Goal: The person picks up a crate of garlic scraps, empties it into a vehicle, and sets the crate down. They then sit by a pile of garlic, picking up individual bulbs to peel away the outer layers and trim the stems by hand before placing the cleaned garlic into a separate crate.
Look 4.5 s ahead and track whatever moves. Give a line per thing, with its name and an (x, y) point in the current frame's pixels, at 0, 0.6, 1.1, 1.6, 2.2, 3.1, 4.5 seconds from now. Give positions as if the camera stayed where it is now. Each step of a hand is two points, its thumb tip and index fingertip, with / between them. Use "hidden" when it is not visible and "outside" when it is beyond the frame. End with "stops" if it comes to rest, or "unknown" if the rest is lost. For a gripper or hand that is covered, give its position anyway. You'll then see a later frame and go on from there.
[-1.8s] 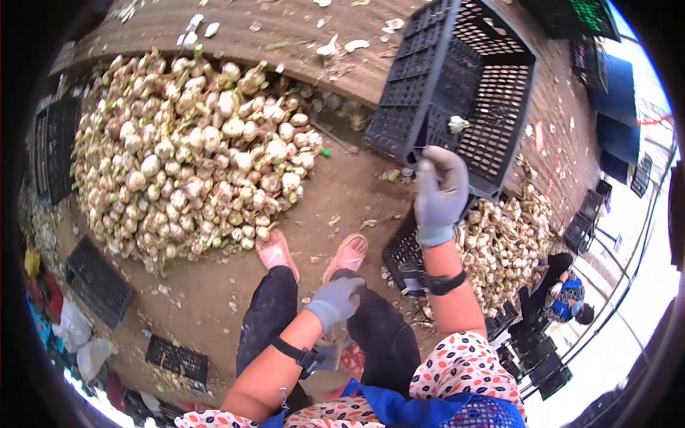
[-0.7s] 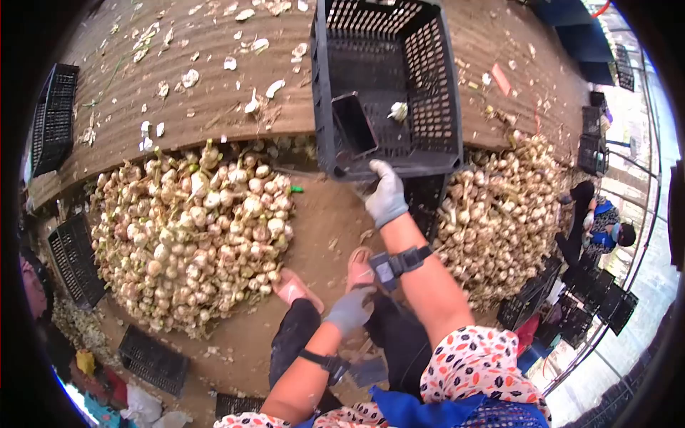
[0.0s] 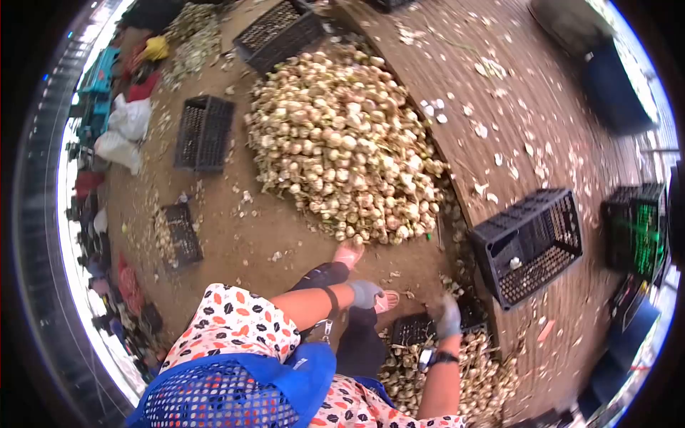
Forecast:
left hand: (372, 302)/(378, 298) (330, 311)/(334, 301) (302, 318)/(312, 307) (274, 352)/(286, 344) (192, 290)/(197, 286) (156, 194)/(161, 189) (216, 94)/(222, 98)
right hand: (448, 295)/(442, 291) (248, 323)/(247, 312) (172, 342)/(179, 338) (179, 388)/(179, 378) (246, 294)/(260, 293) (217, 202)/(227, 206) (247, 46)/(252, 43)

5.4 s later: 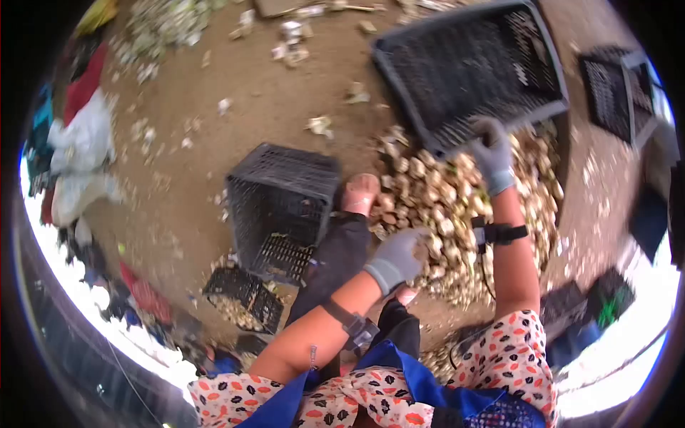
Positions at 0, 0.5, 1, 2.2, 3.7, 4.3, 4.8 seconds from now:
left hand: (423, 251)/(427, 235) (429, 328)/(440, 318) outside/(470, 424) outside outside outside (479, 426)/(482, 422)
right hand: (469, 141)/(470, 124) (455, 367)/(466, 355) outside outside outside outside (475, 415)/(475, 408)

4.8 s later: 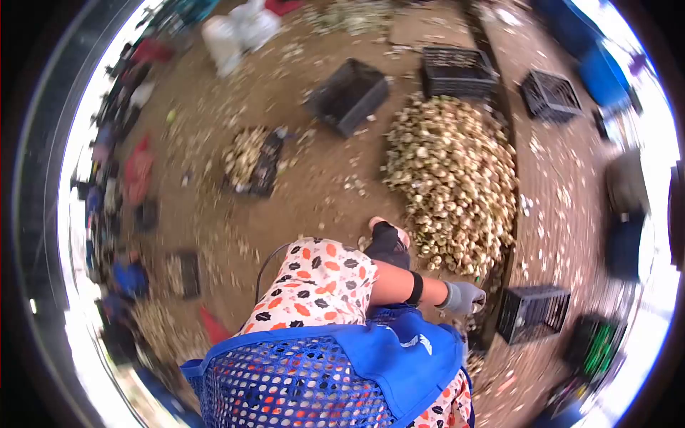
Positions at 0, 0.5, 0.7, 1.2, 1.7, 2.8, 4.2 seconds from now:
small wooden stool with blue seat: (330, 310) (330, 310) (330, 310) (332, 310) (357, 304) hidden hidden
left hand: (474, 312)/(477, 308) (389, 312)/(392, 310) (358, 279)/(361, 276) (358, 259)/(361, 256) (378, 248)/(381, 242) (415, 217)/(421, 213) (353, 130)/(354, 128)
right hand: (458, 327)/(454, 319) (401, 331)/(402, 327) (391, 321)/(392, 320) (354, 300)/(356, 295) (375, 296)/(375, 297) (431, 262)/(432, 250) (477, 300)/(479, 297)

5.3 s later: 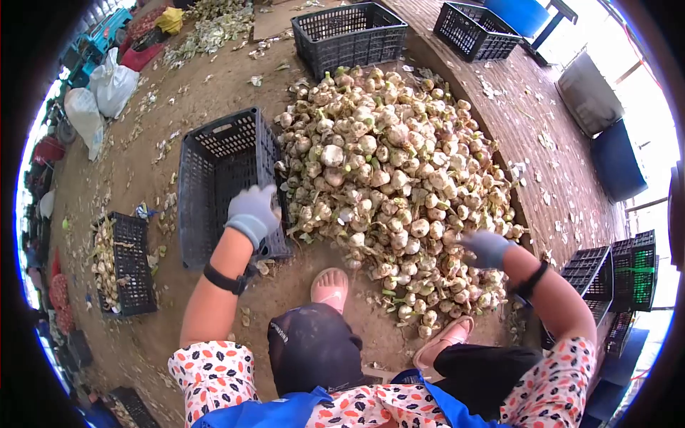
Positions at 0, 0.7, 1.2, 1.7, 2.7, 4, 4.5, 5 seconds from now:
black slotted plastic crate: (349, 37) (349, 37) (354, 35) (350, 31) (531, 227) (605, 257) (569, 195) (555, 181)
small metal trimming blade: hidden hidden hidden hidden hidden (442, 349) (405, 326) (419, 329)
left hand: (281, 210)/(276, 190) (329, 75)/(330, 55) (332, 48)/(331, 41) (340, 7)/(340, 4) (599, 323)/(622, 305) (461, 329)/(473, 312) (414, 308)/(422, 295) (428, 312)/(438, 296)
right hand: (466, 262)/(457, 245) (389, 166)/(397, 137) (391, 165)/(397, 135) (388, 167)/(399, 138) (531, 301)/(518, 271) (519, 257)/(518, 259) (563, 219)/(558, 216) (502, 271)/(503, 259)

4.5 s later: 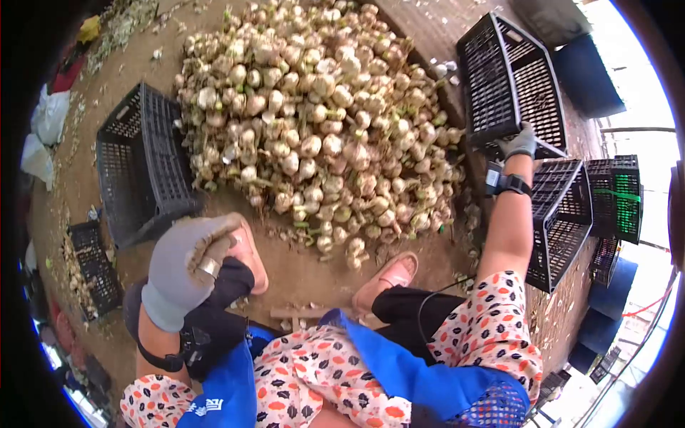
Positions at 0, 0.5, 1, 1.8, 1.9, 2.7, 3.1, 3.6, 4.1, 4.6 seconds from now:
black slotted plastic crate: (512, 88) (497, 83) stops
garlic bulb with green stem: hidden hidden (369, 190) (350, 313) (345, 315) (334, 297) (330, 280) (330, 255) (332, 248) (300, 240)
small metal trimming blade: (208, 267) (212, 271) hidden hidden hidden hidden hidden (306, 321) (289, 318) hidden
left hand: (220, 245)/(230, 227) (233, 249)/(238, 228) (269, 292)/(293, 250) (325, 365)/(343, 343) (321, 362)/(333, 337) (292, 306)/(301, 298) (288, 295)/(293, 266) (312, 310)/(309, 305) (300, 308)/(297, 300) (269, 286)/(284, 271)
right hand: (513, 122)/(509, 120) (438, 186)/(439, 171) (374, 207)/(392, 188) (341, 362)/(348, 380) (343, 370)/(333, 393) (354, 340)/(319, 297) (345, 309)/(331, 281) (343, 295)/(343, 278) (364, 282)/(364, 285) (326, 313)/(334, 290)

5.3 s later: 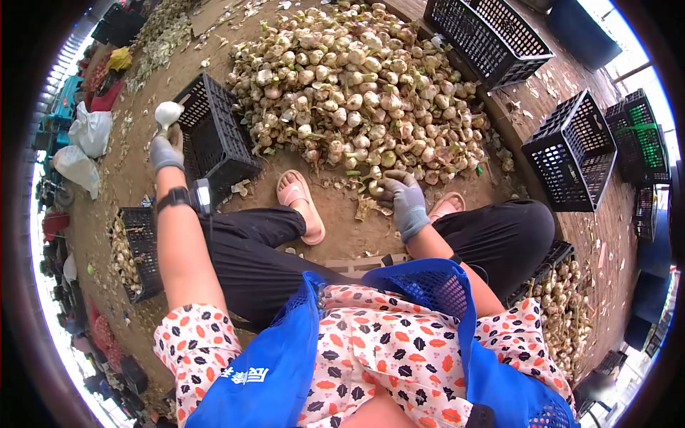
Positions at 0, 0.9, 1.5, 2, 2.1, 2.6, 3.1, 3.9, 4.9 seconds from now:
garlic bulb with green stem: (167, 112) (193, 123) (209, 130) stops
garlic bulb with green stem: hidden (400, 123) (400, 166) (416, 184) (422, 185) (426, 178) (405, 214) (412, 159) (397, 161)
small metal trimming blade: hidden hidden hidden (391, 172) (394, 172) (394, 185) (394, 185) (394, 187) (368, 173)
left hand: (167, 125)/(170, 125) (399, 115)/(392, 111) (387, 140)/(396, 139) (404, 156)/(415, 143) (409, 158)/(418, 148) (402, 177)/(412, 167) (357, 162)/(356, 147) (403, 174)/(403, 162) (375, 163)/(381, 163)
right hand: (390, 175)/(389, 173) (406, 172)/(403, 170) (395, 176)/(416, 159) (412, 187)/(429, 183) (416, 189)/(432, 185) (448, 183)/(416, 172) (419, 185)/(387, 177) (421, 179)/(422, 156) (410, 172)/(416, 177)

